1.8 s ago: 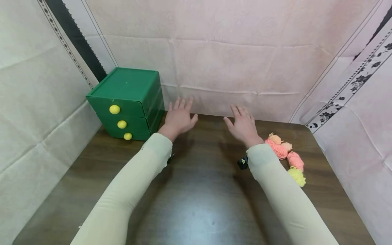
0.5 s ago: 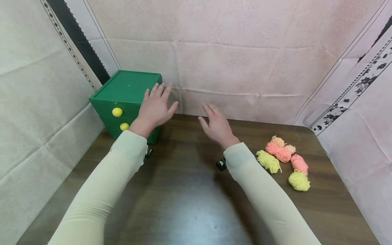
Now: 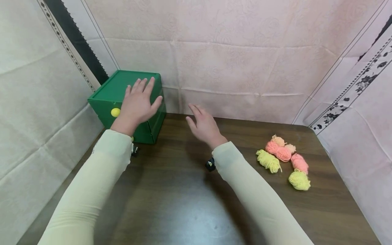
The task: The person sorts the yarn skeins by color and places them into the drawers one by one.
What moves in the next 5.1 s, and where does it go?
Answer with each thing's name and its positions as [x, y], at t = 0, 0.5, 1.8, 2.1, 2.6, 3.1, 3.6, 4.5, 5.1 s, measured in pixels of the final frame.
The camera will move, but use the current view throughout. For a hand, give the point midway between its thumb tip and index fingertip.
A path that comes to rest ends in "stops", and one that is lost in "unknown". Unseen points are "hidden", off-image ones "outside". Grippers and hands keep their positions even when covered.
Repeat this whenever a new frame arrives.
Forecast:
green three-drawer cabinet: [127, 102] [127, 102] [127, 102] [127, 102] [131, 104] [131, 104] [132, 105] [145, 107] [158, 110]
green top drawer with yellow knob: [116, 112] [116, 112] [116, 112] [116, 112] [117, 112] [119, 112] [124, 113] [139, 115] [155, 117]
right hand: [186, 111] [177, 111] [152, 110] [148, 109] [146, 110] [147, 108] [151, 108] [167, 109] [182, 111]

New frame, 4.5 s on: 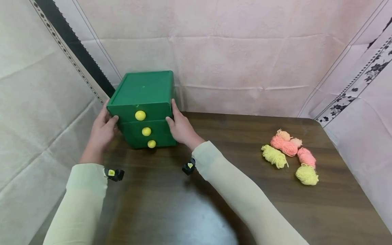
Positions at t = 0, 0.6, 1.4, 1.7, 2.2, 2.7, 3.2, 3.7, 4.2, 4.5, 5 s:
green three-drawer cabinet: [145, 108] [158, 109] [180, 111] [187, 111] [196, 111] [206, 113] [213, 111] [217, 109] stops
green top drawer with yellow knob: [140, 115] [156, 116] [179, 117] [186, 117] [195, 117] [206, 119] [213, 117] [218, 115] stops
left hand: [111, 105] [125, 105] [149, 107] [156, 107] [166, 107] [176, 107] [184, 106] [190, 106] [191, 106] [190, 106] [189, 98]
right hand: [168, 107] [183, 109] [205, 111] [212, 111] [221, 112] [231, 114] [238, 113] [242, 111] stops

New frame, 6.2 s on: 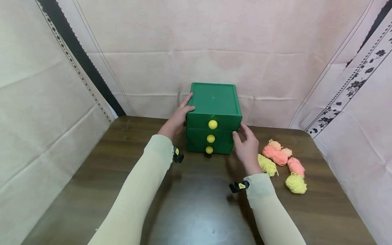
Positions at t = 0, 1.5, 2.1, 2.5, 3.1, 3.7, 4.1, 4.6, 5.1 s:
green top drawer with yellow knob: [213, 123] [213, 123] [213, 123] [213, 123] [214, 125] [214, 129] [214, 131] [214, 134] [214, 135]
right hand: [235, 125] [215, 125] [209, 124] [209, 124] [209, 127] unknown

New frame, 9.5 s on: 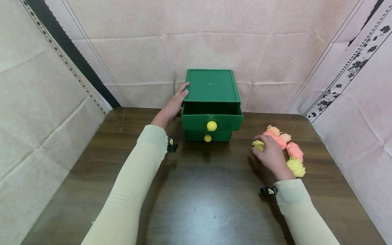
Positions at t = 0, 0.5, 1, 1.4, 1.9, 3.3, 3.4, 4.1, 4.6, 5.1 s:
long yellow yarn skein: [259, 146] [261, 147] [262, 148] [262, 148] [262, 146] [261, 133] [261, 132] [261, 119] [260, 115] [260, 110]
right hand: [252, 143] [255, 145] [259, 146] [259, 148] [259, 147] [258, 133] [258, 132] [259, 120] [259, 116] [259, 111]

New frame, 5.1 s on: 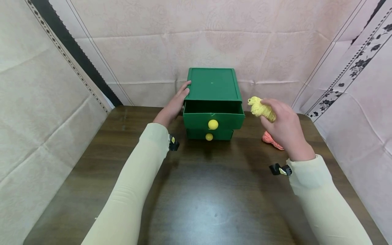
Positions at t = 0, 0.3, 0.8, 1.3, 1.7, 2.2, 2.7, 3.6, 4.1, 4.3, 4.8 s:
long yellow yarn skein: [262, 109] [259, 107] [255, 104] [246, 103] [241, 101] [235, 102] [230, 103] [227, 106] [227, 106] [226, 111] [226, 111]
right hand: [260, 110] [258, 108] [253, 106] [245, 104] [240, 102] [233, 102] [228, 103] [226, 106] [228, 109] [228, 111] [236, 112]

